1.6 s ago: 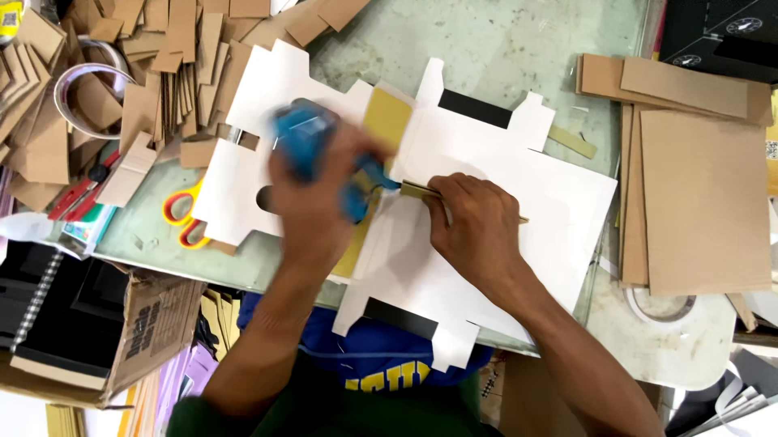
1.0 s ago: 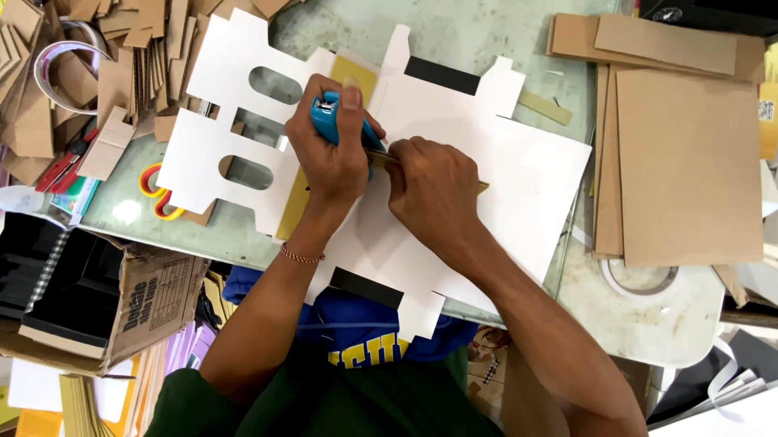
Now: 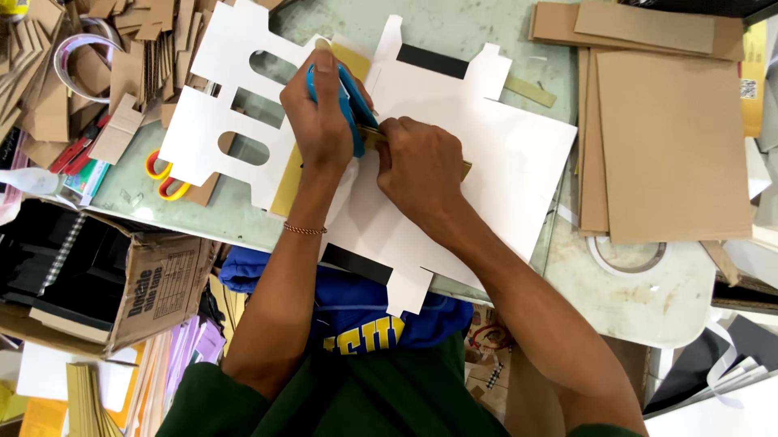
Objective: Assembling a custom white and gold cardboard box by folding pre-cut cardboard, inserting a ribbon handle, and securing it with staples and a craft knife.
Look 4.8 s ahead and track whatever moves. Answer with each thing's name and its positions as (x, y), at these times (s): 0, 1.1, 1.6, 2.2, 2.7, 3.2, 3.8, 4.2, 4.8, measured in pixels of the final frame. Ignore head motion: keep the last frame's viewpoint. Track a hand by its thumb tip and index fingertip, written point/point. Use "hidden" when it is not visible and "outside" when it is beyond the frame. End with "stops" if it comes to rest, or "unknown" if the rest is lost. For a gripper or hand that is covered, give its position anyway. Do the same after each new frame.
blue stapler: (343, 102) (339, 89) (295, 42) (316, 70) (325, 73) (324, 78) (283, 96) (262, 108) (232, 103)
short gold cardboard strip: (416, 148) (421, 149) (406, 145) (405, 132) (406, 135) (404, 131) (379, 146) (368, 156) (350, 143)
white die-cut cardboard box blank: (377, 155) (377, 155) (377, 155) (377, 155) (377, 155) (377, 155) (355, 166) (360, 175) (351, 166)
left hand: (327, 56)/(351, 91) (377, 86)/(363, 68) (270, 32)/(286, 12) (314, 55)/(327, 66) (330, 64)/(340, 81) (333, 66)/(339, 86) (277, 97)/(300, 100) (280, 97)/(283, 107) (230, 97)/(258, 105)
right hand: (389, 146)/(389, 146) (383, 131)/(383, 136) (380, 133)/(380, 136) (377, 116)/(373, 126) (366, 126)/(368, 133) (361, 124)/(364, 132) (334, 140)/(338, 144) (316, 156)/(324, 160) (287, 145)/(302, 147)

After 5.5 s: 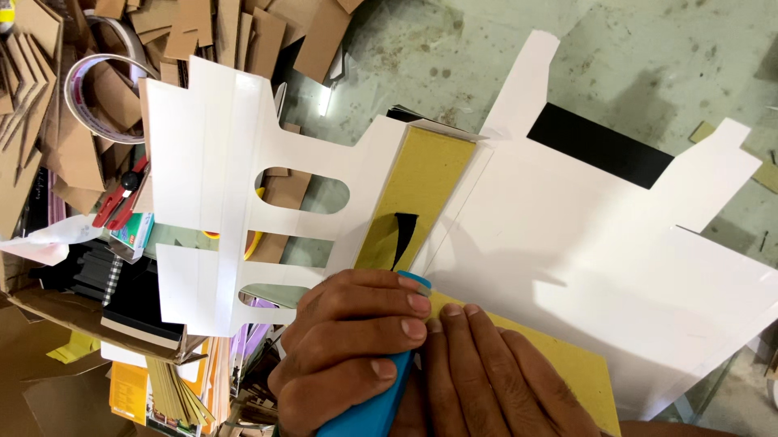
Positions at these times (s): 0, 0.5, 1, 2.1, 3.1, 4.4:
blue stapler: (374, 401) (374, 399) (374, 401) (376, 394) (248, 378) (279, 244)
short gold cardboard strip: (523, 357) (518, 353) (519, 363) (530, 358) (552, 263) (519, 248)
white die-cut cardboard box blank: (459, 257) (450, 249) (451, 257) (460, 248) (470, 247) (494, 219)
left hand: (392, 387)/(383, 373) (409, 367)/(404, 359) (382, 389)/(375, 377) (409, 376)/(410, 358) outside/(242, 366) (270, 256)/(243, 231)
right hand: (425, 399)/(430, 327) (427, 379)/(429, 323) (429, 392)/(427, 333) (438, 376)/(434, 321) (504, 251)/(503, 258) (500, 256)/(502, 242)

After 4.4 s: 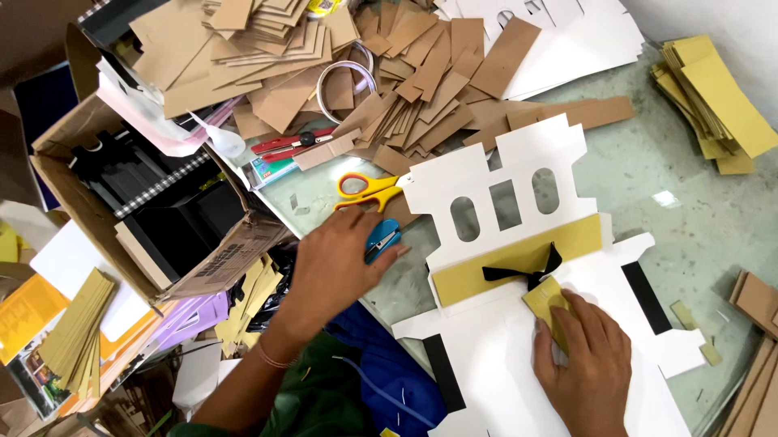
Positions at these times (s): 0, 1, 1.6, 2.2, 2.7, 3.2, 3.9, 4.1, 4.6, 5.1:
blue stapler: (382, 240) (364, 254) stops
red craft knife: (295, 143) (294, 149) (544, 256) (546, 282) (538, 292) (541, 299) (534, 308) (558, 327) (536, 286) (530, 286)
short gold cardboard strip: (562, 322) (567, 320) (599, 337) (596, 339) (596, 338) (599, 336) (604, 341) (604, 341) (598, 338) (595, 333)
left hand: (396, 241)/(379, 216) (265, 167)/(270, 154) (601, 302)/(598, 289) (599, 297)/(598, 288) (589, 302)/(591, 293) (586, 305)/(591, 297) (577, 309)/(575, 296) (608, 330)/(604, 309) (591, 299)/(590, 289) (583, 295)/(584, 286)
right hand: (543, 324)/(552, 312) (552, 323)/(560, 315) (568, 331)/(575, 319) (566, 328)/(571, 318) (567, 328)/(574, 315) (568, 327)/(576, 318) (567, 308)/(581, 288) (572, 308)/(580, 293) (561, 320)/(584, 290) (578, 317)/(584, 287)

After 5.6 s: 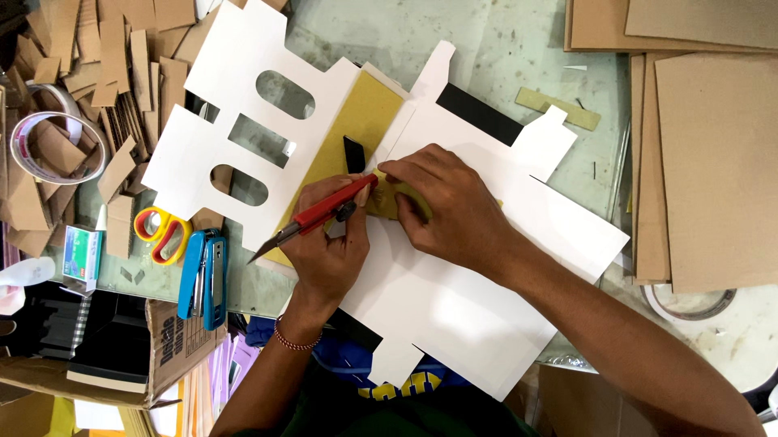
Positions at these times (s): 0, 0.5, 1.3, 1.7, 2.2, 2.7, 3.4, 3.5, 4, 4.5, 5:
red craft knife: (319, 215) (314, 222) (325, 213) (325, 217) (337, 218) (348, 221) (358, 217) (341, 204) (324, 207) (331, 208) (324, 206)
left hand: (365, 188)/(352, 180) (343, 214)/(350, 195) (355, 193)/(361, 181) (369, 186)/(355, 182) (381, 192)/(365, 184) (384, 199)/(373, 188) (377, 184)/(378, 185) (375, 189)/(377, 187) (374, 184)/(366, 182) stops
right hand: (402, 196)/(376, 168) (359, 225)/(321, 177) (395, 211)/(377, 179) (398, 201)/(396, 190) (401, 200)/(396, 189) (397, 198)/(388, 177) (382, 195)/(379, 173) (381, 202)/(374, 171) (384, 217)/(369, 168) (383, 217)/(368, 169) (385, 208)/(366, 168)

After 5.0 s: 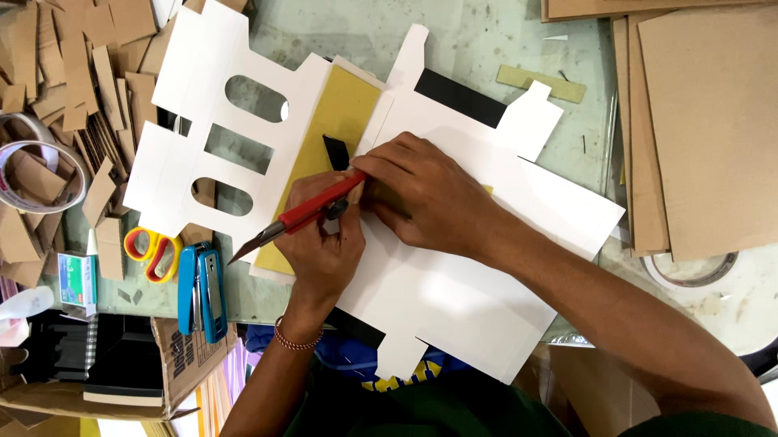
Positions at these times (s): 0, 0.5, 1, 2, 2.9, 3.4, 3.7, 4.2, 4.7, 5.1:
red craft knife: (306, 212) (313, 214) (304, 218) (308, 213) (320, 217) (321, 222) (306, 218) (305, 220) (320, 216) (283, 216)
left hand: (357, 182)/(346, 180) (362, 184)/(352, 182) (357, 188)/(348, 183) (360, 185)/(349, 178) (365, 187)/(356, 184) (355, 193)/(355, 188) (355, 183)/(348, 182) (358, 186)/(348, 179) (362, 185)/(356, 180) (341, 182)/(331, 177)
right hand: (373, 205)/(348, 167) (371, 204)/(349, 169) (380, 187)/(350, 172) (392, 185)/(353, 171) (387, 185)/(350, 170) (364, 196)/(338, 167) (370, 200)/(345, 157) (372, 200)/(345, 161) (378, 195)/(350, 163) (368, 206)/(346, 158)

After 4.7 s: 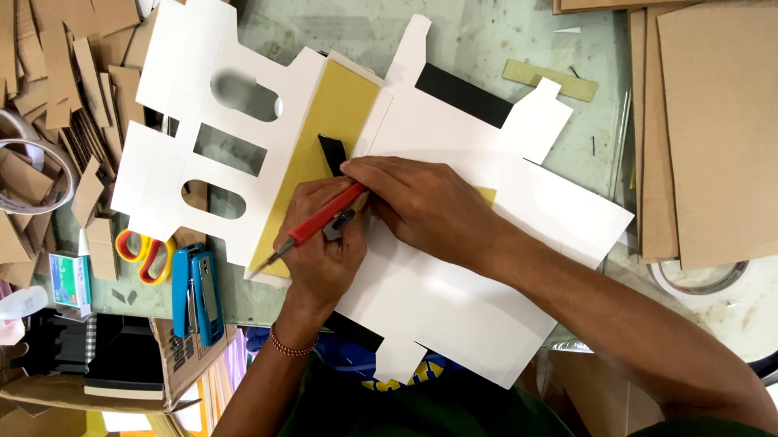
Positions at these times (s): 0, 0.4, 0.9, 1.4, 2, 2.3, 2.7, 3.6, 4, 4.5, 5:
red craft knife: (314, 226) (274, 226) (246, 246) (118, 311) (199, 218) (232, 210) (270, 205) (288, 220) (291, 225) (269, 221) (296, 227)
short gold cardboard strip: (430, 199) (419, 203) (407, 204) (391, 217) (386, 216) (386, 217) (394, 216) (404, 214) stops
left hand: (358, 192)/(351, 187) (335, 190)/(325, 185) (300, 203)/(279, 199) (210, 282)/(198, 273) (264, 225)/(254, 200) (296, 210)/(277, 191) (320, 199)/(303, 184) (336, 198)/(319, 189) (342, 201)/(329, 194) (326, 196)/(301, 184) (341, 198)/(328, 193)
right hand: (375, 199)/(345, 168) (364, 211)/(340, 163) (363, 219)/(348, 167) (361, 227)/(345, 190) (355, 233)/(350, 204) (357, 235)/(350, 203) (363, 237)/(355, 208) (369, 232)/(358, 203) (369, 232)/(359, 192) stops

